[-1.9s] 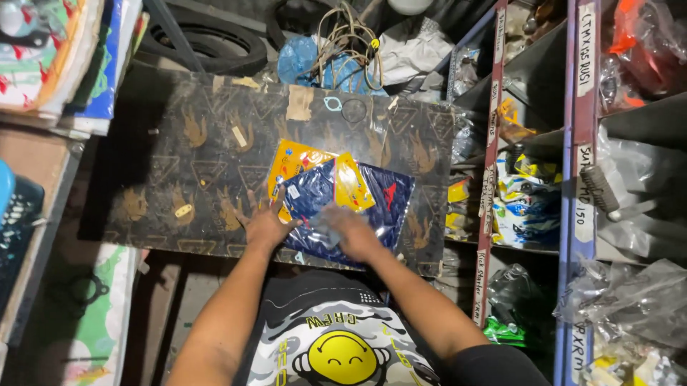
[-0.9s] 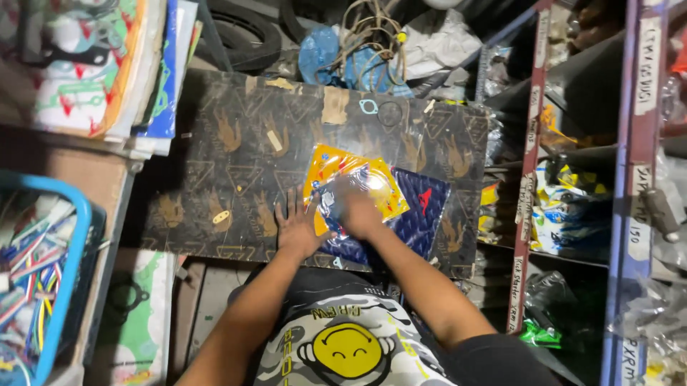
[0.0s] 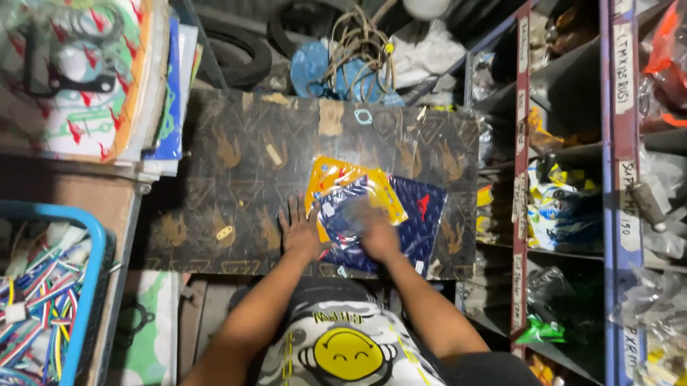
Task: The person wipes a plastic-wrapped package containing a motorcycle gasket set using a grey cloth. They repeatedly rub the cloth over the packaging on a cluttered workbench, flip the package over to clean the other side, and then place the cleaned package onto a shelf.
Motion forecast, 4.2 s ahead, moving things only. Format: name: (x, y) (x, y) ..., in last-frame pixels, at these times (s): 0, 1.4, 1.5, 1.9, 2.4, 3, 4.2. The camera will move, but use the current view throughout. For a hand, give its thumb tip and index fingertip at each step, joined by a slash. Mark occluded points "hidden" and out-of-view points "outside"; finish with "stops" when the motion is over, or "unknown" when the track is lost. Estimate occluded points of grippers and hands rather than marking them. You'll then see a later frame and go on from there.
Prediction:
grey cloth: (354, 212) (404, 228) (402, 228) (380, 259) (352, 254) (280, 205) (356, 196)
small navy, yellow and white gasket package: (359, 207) (376, 222) (376, 223) (370, 208) (328, 219) (188, 162) (89, 94)
left hand: (331, 242)/(314, 203) (349, 219)/(339, 216) (352, 216)/(346, 214) (361, 222)/(361, 199) (299, 226)/(290, 212) (188, 178)/(179, 167) (287, 194)/(286, 191)
right hand: (358, 225)/(357, 212) (399, 240)/(405, 219) (398, 239)/(403, 220) (387, 241)/(372, 223) (334, 213)/(344, 222) (250, 144)/(269, 165) (371, 174)/(379, 172)

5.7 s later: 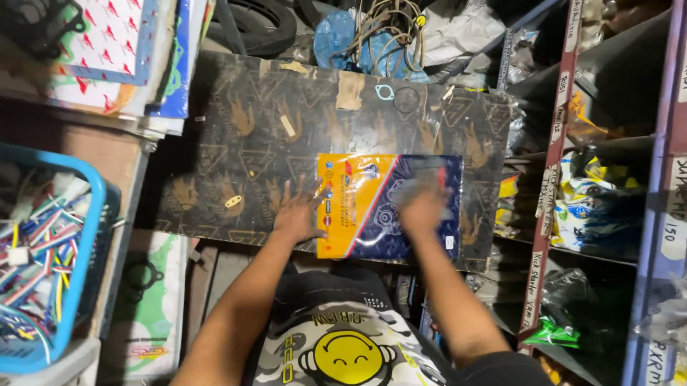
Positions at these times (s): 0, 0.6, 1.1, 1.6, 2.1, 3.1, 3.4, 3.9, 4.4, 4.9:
grey cloth: (419, 182) (444, 184) (365, 175) (337, 198) (319, 215) (332, 227) (447, 228) (389, 260) (341, 245) (332, 223)
left hand: (325, 239)/(327, 189) (322, 238)/(325, 188) (320, 242)/(311, 184) (318, 241)/(308, 191) (315, 238)/(308, 188) (324, 257)/(322, 226) (326, 252)/(323, 218) (327, 253)/(323, 218) (319, 252)/(318, 230) (324, 245)/(321, 223)
right hand: (404, 195)/(415, 179) (429, 185)/(435, 177) (368, 195)/(367, 187) (338, 211)/(341, 195) (333, 225)/(332, 209) (340, 253)/(343, 232) (430, 250)/(436, 243) (408, 262)/(413, 247) (363, 257)/(362, 249) (345, 243)/(347, 224)

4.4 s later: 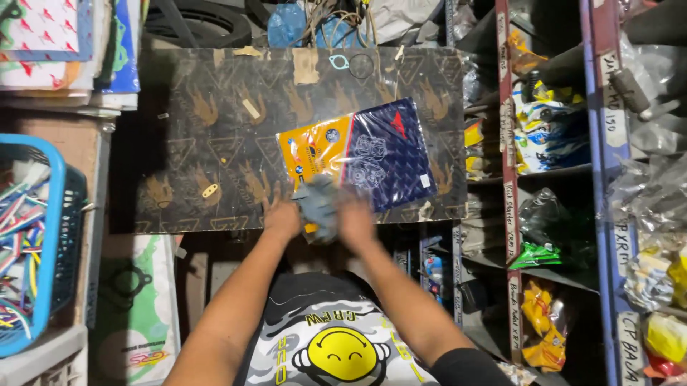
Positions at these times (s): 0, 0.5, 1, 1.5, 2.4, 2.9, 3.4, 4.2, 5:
grey cloth: (319, 206) (307, 188) (326, 171) (399, 162) (347, 132) (303, 137) (278, 148) (413, 141) (303, 197)
left hand: (300, 219)/(296, 199) (304, 211)/(298, 192) (295, 199)/(293, 198) (289, 203)/(286, 202) (302, 190)/(296, 187) (302, 190)/(295, 189) (293, 195)/(291, 198) (285, 193)/(283, 195) (292, 219)/(288, 199)
right hand: (342, 213)/(341, 206) (323, 205)/(322, 187) (335, 190)/(345, 178) (389, 166)/(395, 156) (356, 153)/(357, 146) (316, 142)/(309, 140) (305, 156)/(293, 151) (389, 158)/(404, 154) (322, 214)/(316, 206)

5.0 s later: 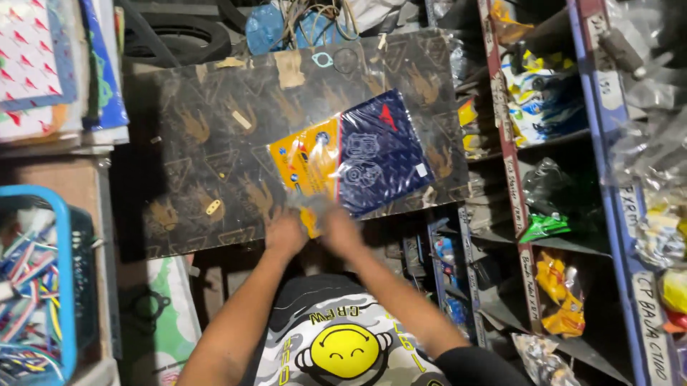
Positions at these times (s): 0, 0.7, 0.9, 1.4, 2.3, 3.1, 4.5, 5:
grey cloth: (309, 206) (328, 237) (369, 239) (397, 221) (395, 223) (331, 164) (398, 137) (397, 137)
large navy, yellow and white gasket package: (351, 163) (350, 169) (351, 174) (358, 172) (390, 187) (365, 182) (365, 177) (369, 171)
left hand: (303, 229)/(295, 210) (319, 244)/(298, 229) (315, 250)/(302, 221) (319, 238)/(325, 218) (305, 180)/(297, 169) (302, 180)/(293, 168) (306, 208)/(295, 166) (311, 201)/(294, 154)
right hand: (331, 220)/(324, 213) (351, 257)/(332, 251) (394, 240)/(385, 218) (406, 226)/(406, 206) (430, 186)/(429, 167) (348, 181)/(357, 169) (378, 155)/(388, 138) (385, 152)/(386, 138)

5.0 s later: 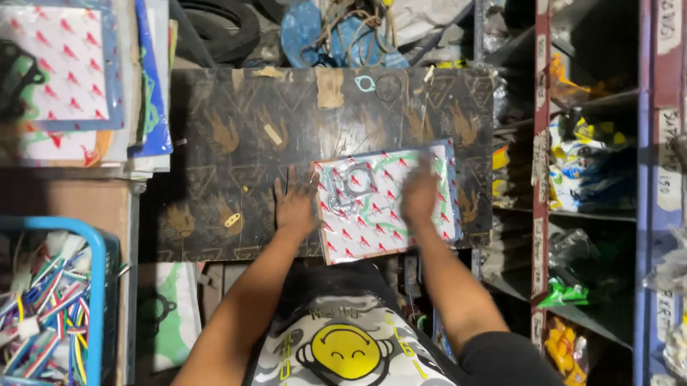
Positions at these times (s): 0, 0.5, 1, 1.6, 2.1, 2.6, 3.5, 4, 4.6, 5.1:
grey cloth: (421, 169) (388, 173) (356, 194) (336, 213) (338, 230) (410, 213) (429, 211) (385, 261) (410, 236) (449, 193)
left hand: (325, 226)/(315, 176) (329, 228)/(313, 179) (321, 210)/(322, 182) (331, 206)/(324, 182) (326, 236)/(324, 183) (337, 245)/(337, 204) (359, 254)/(334, 214) stops
right hand: (406, 182)/(409, 168) (381, 189)/(379, 182) (353, 213)/(348, 198) (332, 228)/(337, 203) (357, 205)/(351, 199) (414, 205)/(413, 200) (417, 222)/(425, 201) (385, 267)/(376, 238) (402, 245)/(408, 221) (431, 201)/(445, 181)

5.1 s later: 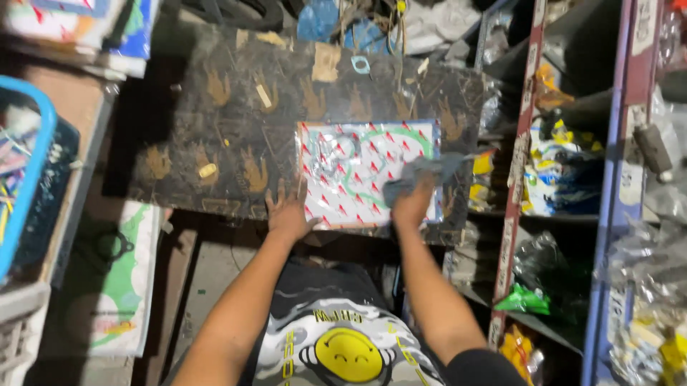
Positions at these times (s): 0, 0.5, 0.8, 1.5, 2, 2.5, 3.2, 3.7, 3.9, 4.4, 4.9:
grey cloth: (419, 177) (378, 140) (292, 144) (348, 147) (318, 173) (308, 196) (323, 230) (332, 249) stops
large navy, yellow and white gasket package: (369, 175) (371, 172) (365, 169) (364, 170) (361, 153) (364, 161) (297, 126) (278, 84) (265, 95) (279, 82) (271, 96)
left hand: (321, 220)/(304, 179) (297, 200)/(296, 190) (296, 182)/(298, 169) (310, 201)/(301, 178) (318, 206)/(302, 192) (319, 197)/(315, 193) (271, 187)/(260, 178) (276, 171)/(256, 166) (235, 163)/(220, 160) (228, 145)/(209, 132) (229, 180)/(201, 144)
right hand: (404, 189)/(420, 170) (381, 164)/(393, 141) (316, 179)/(319, 160) (358, 167)/(365, 139) (340, 174)/(336, 153) (330, 192)/(325, 179) (328, 208)/(324, 194) (323, 158)/(328, 153) (321, 131)/(326, 126) (346, 96)/(352, 101) (355, 131)/(342, 112)

